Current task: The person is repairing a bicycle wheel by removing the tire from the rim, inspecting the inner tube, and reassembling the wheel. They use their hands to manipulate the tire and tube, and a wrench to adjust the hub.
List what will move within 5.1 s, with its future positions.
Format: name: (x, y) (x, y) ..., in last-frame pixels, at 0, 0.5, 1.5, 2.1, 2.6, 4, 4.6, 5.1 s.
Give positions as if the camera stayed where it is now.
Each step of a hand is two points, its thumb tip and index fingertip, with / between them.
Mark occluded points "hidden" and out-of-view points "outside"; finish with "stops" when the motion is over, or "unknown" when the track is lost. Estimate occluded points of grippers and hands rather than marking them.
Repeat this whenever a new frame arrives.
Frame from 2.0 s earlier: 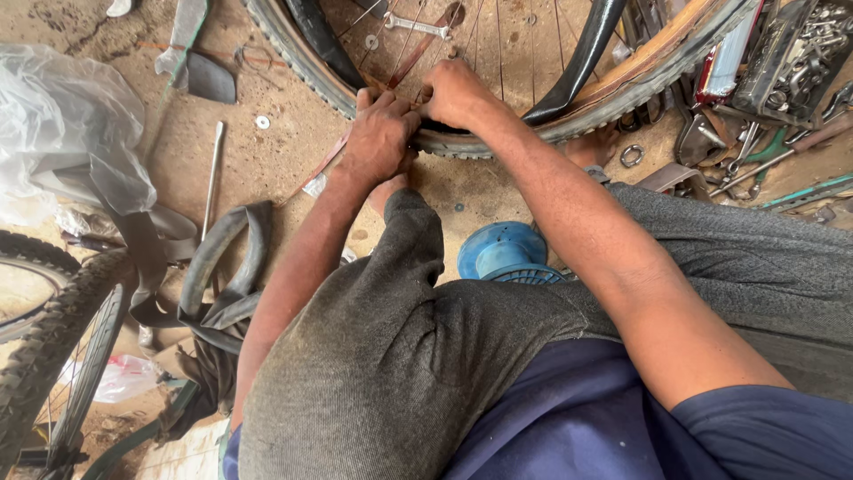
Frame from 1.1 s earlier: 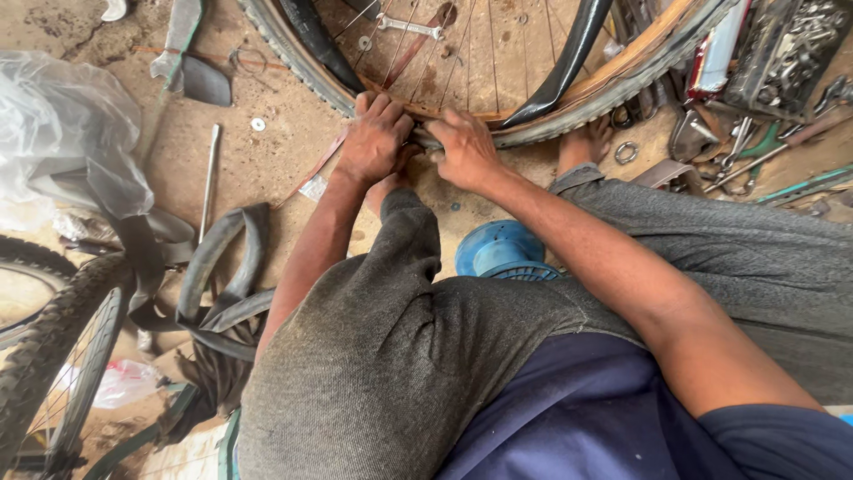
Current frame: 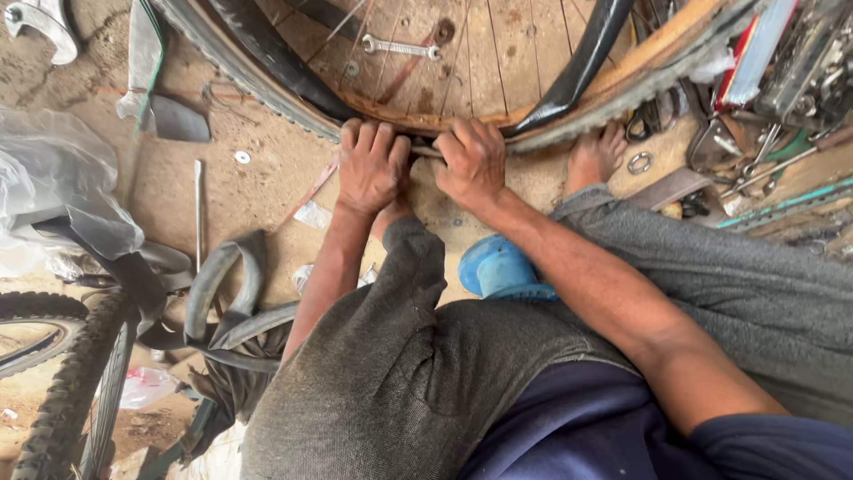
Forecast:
spoked bicycle wheel with knobby tire: (460, 64) (456, 67) (454, 77) (460, 74) (452, 73) (464, 66) (482, 57) (484, 51)
black rubber inner tube: (581, 69) (580, 70) (565, 83) (568, 75) (559, 73) (567, 53) (566, 49) (570, 44)
left hand: (409, 153)/(404, 145) (414, 145)/(408, 136) (415, 149)/(416, 124) (417, 152)/(419, 141) (417, 132)/(414, 106) (405, 158)/(410, 101) (400, 157)/(397, 77) (399, 147)/(399, 95)
right hand: (441, 161)/(446, 152) (438, 162)/(444, 141) (445, 157)/(444, 123) (441, 156)/(444, 138) (440, 150)/(442, 134) (463, 75)/(465, 78) (432, 109)/(430, 102) (428, 110)/(425, 105)

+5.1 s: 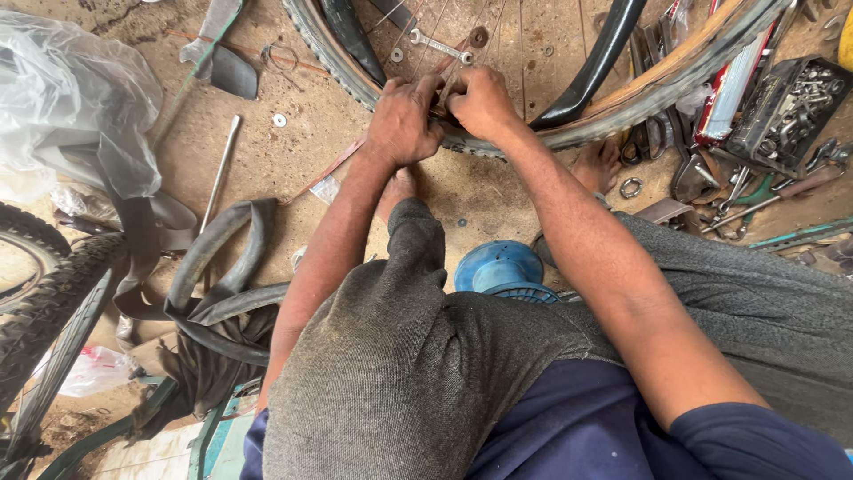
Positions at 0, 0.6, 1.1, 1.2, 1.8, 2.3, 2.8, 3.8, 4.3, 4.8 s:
spoked bicycle wheel with knobby tire: (520, 60) (510, 59) (500, 66) (508, 66) (513, 64) (501, 50) (502, 42) (497, 47) (501, 49) (485, 51)
black rubber inner tube: (597, 67) (593, 67) (585, 71) (593, 74) (597, 74) (590, 64) (598, 58) (589, 65) (592, 67) (591, 32)
left hand: (426, 131)/(436, 83) (439, 87)/(413, 33) (448, 78)/(430, 60) (440, 93)/(416, 63) (440, 89)/(420, 56) (433, 83)/(422, 62) (436, 83)/(421, 49) (435, 89)/(415, 56) (443, 99)/(424, 62) (408, 103)/(395, 44)
right hand: (457, 106)/(454, 101) (457, 88)/(458, 89) (451, 91)/(455, 70) (451, 89)/(453, 69) (449, 89)/(451, 77) (444, 108)/(442, 83) (444, 106)/(442, 92) (448, 87)/(442, 69) (451, 90)/(450, 70) (543, 106)/(546, 102)

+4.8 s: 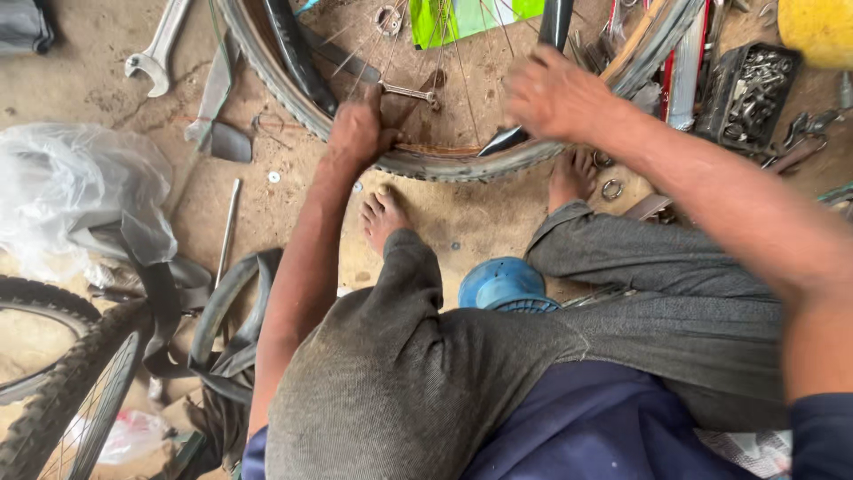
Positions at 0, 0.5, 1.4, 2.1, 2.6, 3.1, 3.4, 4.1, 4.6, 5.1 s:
spoked bicycle wheel with knobby tire: (460, 73) (454, 80) (462, 67) (462, 71) (447, 68) (451, 73) (459, 71) (459, 67) (456, 68) (477, 36)
black rubber inner tube: (552, 40) (571, 67) (521, 46) (545, 61) (542, 64) (572, 57) (606, 72) (621, 76) (619, 77) (660, 26)
left hand: (397, 131)/(377, 82) (439, 171)/(447, 154) (406, 185)/(409, 152) (382, 156)/(388, 139) (407, 164)/(412, 144) (398, 168)/(402, 148) (393, 171)/(399, 149) (399, 164)/(390, 156) (417, 180)/(425, 169) (445, 139)/(460, 108)
right hand: (519, 113)/(522, 109) (550, 142)/(516, 134) (460, 149)/(462, 136) (481, 165)/(447, 149) (438, 161)/(433, 144) (481, 179)/(455, 142) (485, 177)/(451, 157) (462, 181)/(448, 169) (444, 191)/(455, 174) (506, 137)/(506, 105)

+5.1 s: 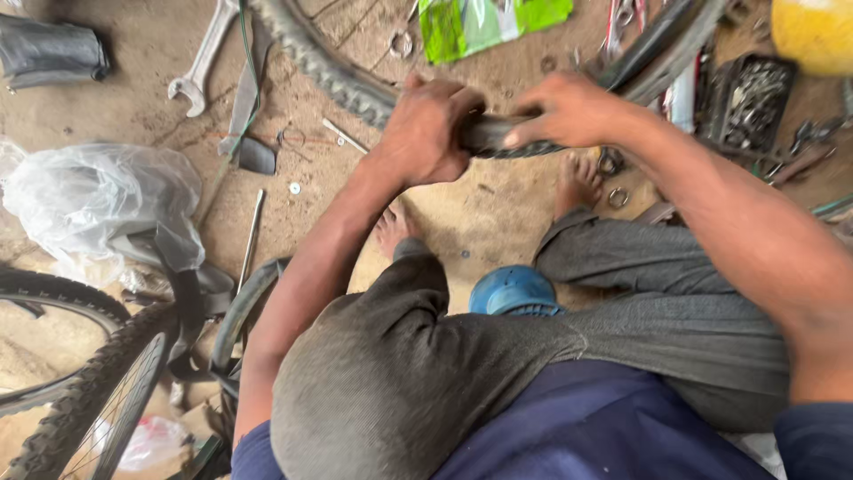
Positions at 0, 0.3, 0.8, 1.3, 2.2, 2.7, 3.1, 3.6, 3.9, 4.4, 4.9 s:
spoked bicycle wheel with knobby tire: (486, 60) (521, 29) (485, 36) (518, 43) (548, 17) (538, 13) (547, 19) (542, 27) (528, 23) (530, 10) (547, 7)
black rubber inner tube: (646, 51) (664, 31) (633, 82) (649, 68) (667, 78) (678, 43) (688, 41) (664, 53) (634, 47) (657, 27) (675, 36)
left hand: (455, 147)/(469, 120) (492, 116)/(447, 86) (432, 144)/(448, 117) (441, 107)/(457, 81) (377, 41)/(410, 6) (443, 64)/(452, 56) (430, 77)/(426, 75) (406, 98)/(403, 96) (358, 45)/(383, 26) (417, 90)/(445, 47) (423, 67)/(418, 57)
right hand: (512, 150)/(513, 124) (477, 116)/(469, 87) (491, 140)/(474, 114) (510, 93)/(493, 90) (493, 101)/(487, 66) (521, 44)/(504, 51) (499, 97)/(482, 93) (446, 124)/(445, 104) (484, 137)/(484, 107) (510, 67)/(487, 67) (497, 110)/(477, 103)

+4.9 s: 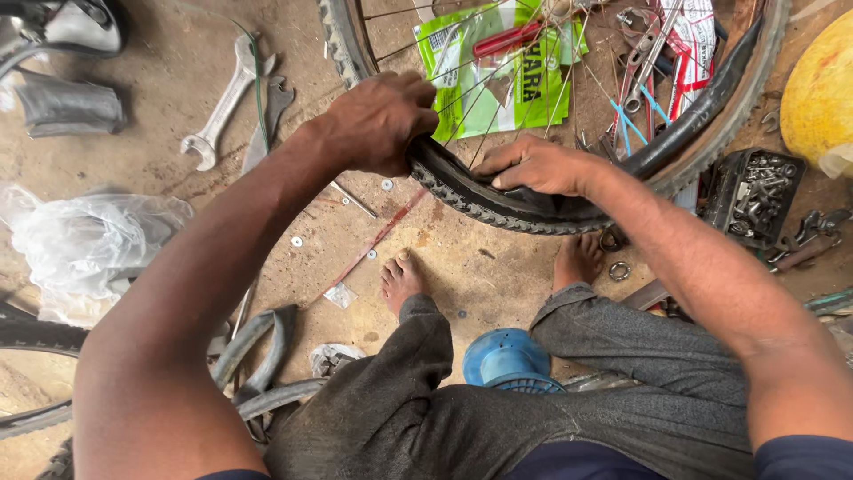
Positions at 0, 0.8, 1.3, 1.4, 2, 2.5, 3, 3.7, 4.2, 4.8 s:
spoked bicycle wheel with knobby tire: (549, 93) (541, 93) (542, 103) (541, 106) (549, 111) (545, 106) (537, 103) (535, 115) (543, 120) (542, 110)
black rubber inner tube: (680, 133) (620, 157) (633, 160) (626, 162) (569, 192) (566, 192) (547, 188) (536, 194) (464, 189) (458, 197)
left hand: (421, 147)/(417, 138) (391, 178)/(429, 139) (419, 160)/(406, 154) (410, 150)/(398, 152) (372, 139)/(382, 123) (414, 180)/(425, 173) (418, 191)/(435, 166) (429, 180)/(437, 175) (430, 184)/(447, 168) (432, 196)/(450, 183)
right hand: (497, 186)/(476, 175) (459, 183)/(453, 159) (470, 183)/(449, 177) (468, 178)/(449, 173) (435, 190)/(435, 160) (490, 220)/(467, 187) (463, 206)/(463, 196) (484, 204)/(469, 189) (470, 197)/(471, 186) (469, 219)/(471, 200)

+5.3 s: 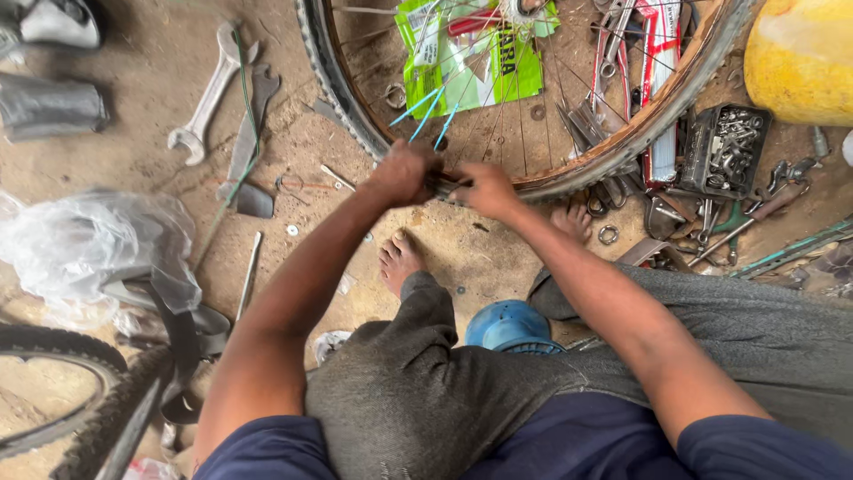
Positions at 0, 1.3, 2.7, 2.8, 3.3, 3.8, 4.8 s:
spoked bicycle wheel with knobby tire: (520, 80) (515, 82) (534, 78) (535, 75) (524, 75) (550, 76) (557, 74)
left hand: (441, 187)/(437, 179) (369, 90)/(349, 86) (374, 117)/(384, 115) (367, 111)/(376, 109) (343, 40)/(327, 52) (385, 120)/(369, 96) (361, 77)/(353, 70)
right hand: (455, 198)/(454, 185) (419, 184)/(428, 176) (404, 159)/(392, 131) (403, 152)/(398, 129) (480, 202)/(462, 167) (552, 217)/(532, 188) (542, 213)/(538, 188)

